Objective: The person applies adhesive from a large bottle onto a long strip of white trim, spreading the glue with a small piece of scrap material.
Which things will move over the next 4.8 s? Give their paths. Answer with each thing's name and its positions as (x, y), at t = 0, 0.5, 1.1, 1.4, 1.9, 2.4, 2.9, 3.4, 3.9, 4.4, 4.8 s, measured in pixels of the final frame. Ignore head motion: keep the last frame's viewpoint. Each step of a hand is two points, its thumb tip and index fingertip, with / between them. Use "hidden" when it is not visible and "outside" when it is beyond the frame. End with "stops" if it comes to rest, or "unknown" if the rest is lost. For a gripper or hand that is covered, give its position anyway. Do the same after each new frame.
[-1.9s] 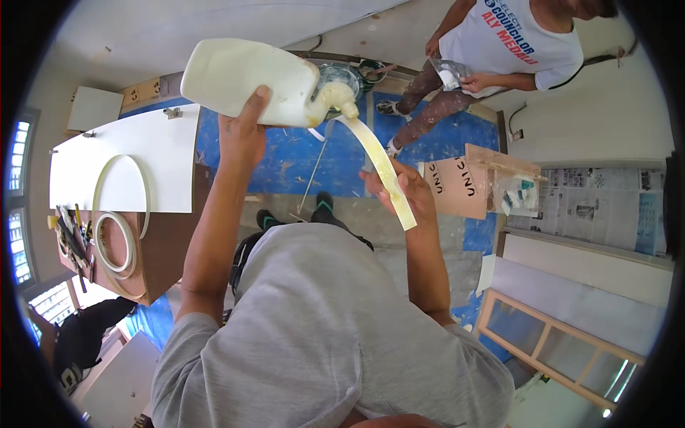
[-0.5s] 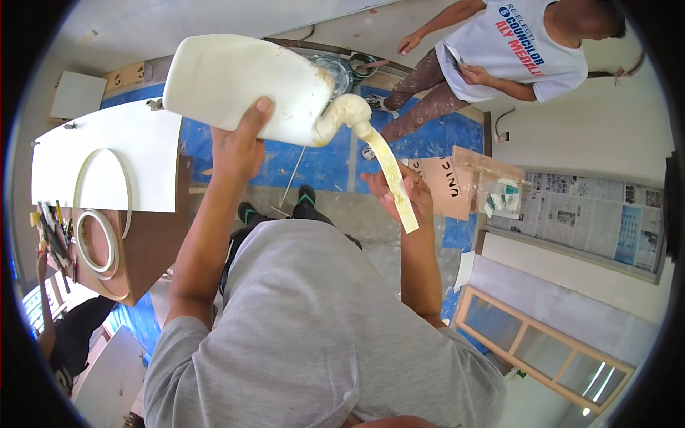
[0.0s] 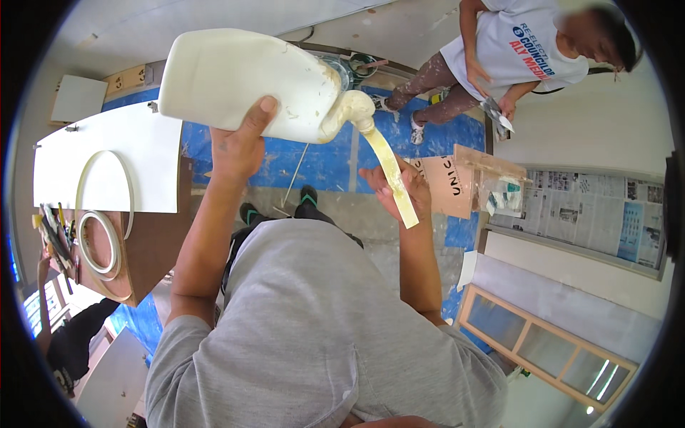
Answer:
large white glue bottle: (255, 83) (252, 82) (268, 70) (267, 74) (255, 80) (265, 93) (253, 85) (265, 90) (268, 33) (303, 10) (310, 19)
long white trim strip: (380, 148) (379, 147) (369, 130) (366, 129) (376, 141) (386, 173) (372, 150) (326, 115) (318, 69) outside outside
left hand: (264, 96)/(256, 68) (267, 96)/(261, 71) (281, 82)/(273, 61) (277, 83)/(265, 60) (264, 89)/(253, 63) (277, 109)/(263, 76) (267, 104)/(250, 73) (248, 98)/(275, 88) (261, 33)/(272, 28) (318, 5)/(315, 7) (321, 16)/(329, 19)
right hand: (411, 172)/(373, 148) (412, 174)/(371, 151) (412, 177)/(374, 154) (413, 176)/(375, 151) (412, 179)/(379, 153) (407, 176)/(367, 155) (401, 169)/(363, 148) (401, 177)/(351, 166) (433, 140)/(387, 138) (360, 57)/(376, 45) (341, 54)/(349, 46)

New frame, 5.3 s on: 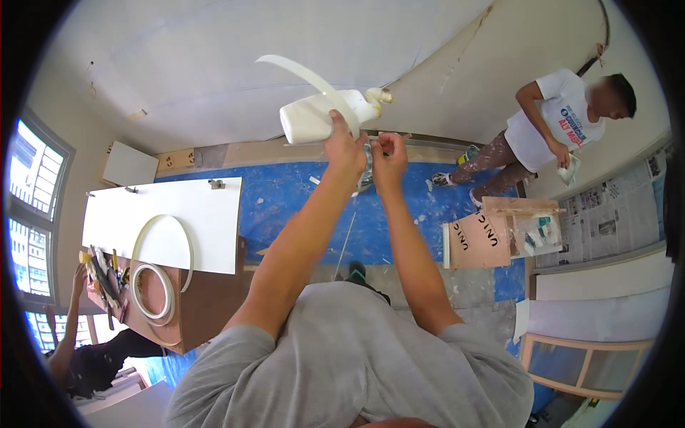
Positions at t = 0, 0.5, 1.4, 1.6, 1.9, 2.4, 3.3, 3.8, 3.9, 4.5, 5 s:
large white glue bottle: (323, 116) (305, 112) (273, 149) (255, 151) (246, 186) (248, 208) (208, 214) (220, 213) (196, 203) (208, 201) (198, 203)
long white trim strip: (348, 116) (341, 145) (381, 157) (365, 153) (413, 197) (397, 192) (393, 190) (398, 195) (394, 188) (396, 184) (398, 195)
left hand: (330, 110)/(343, 110) (303, 107)/(321, 109) (277, 149)/(277, 150) (266, 148)/(253, 147) (257, 183)/(238, 180) (266, 205)/(257, 200) (226, 204)/(215, 202) (233, 204)/(208, 195) (218, 198)/(196, 191) (230, 202)/(209, 195) (217, 199)/(199, 194)
right hand: (364, 142)/(376, 125) (343, 151)/(341, 139) (352, 131)/(349, 139) (349, 145)/(343, 150) (349, 176)/(339, 180) (352, 182)/(331, 189) (352, 189)/(327, 187) (359, 191)/(334, 186) (360, 193)/(334, 185) (362, 193)/(338, 194) (361, 192)/(334, 183)

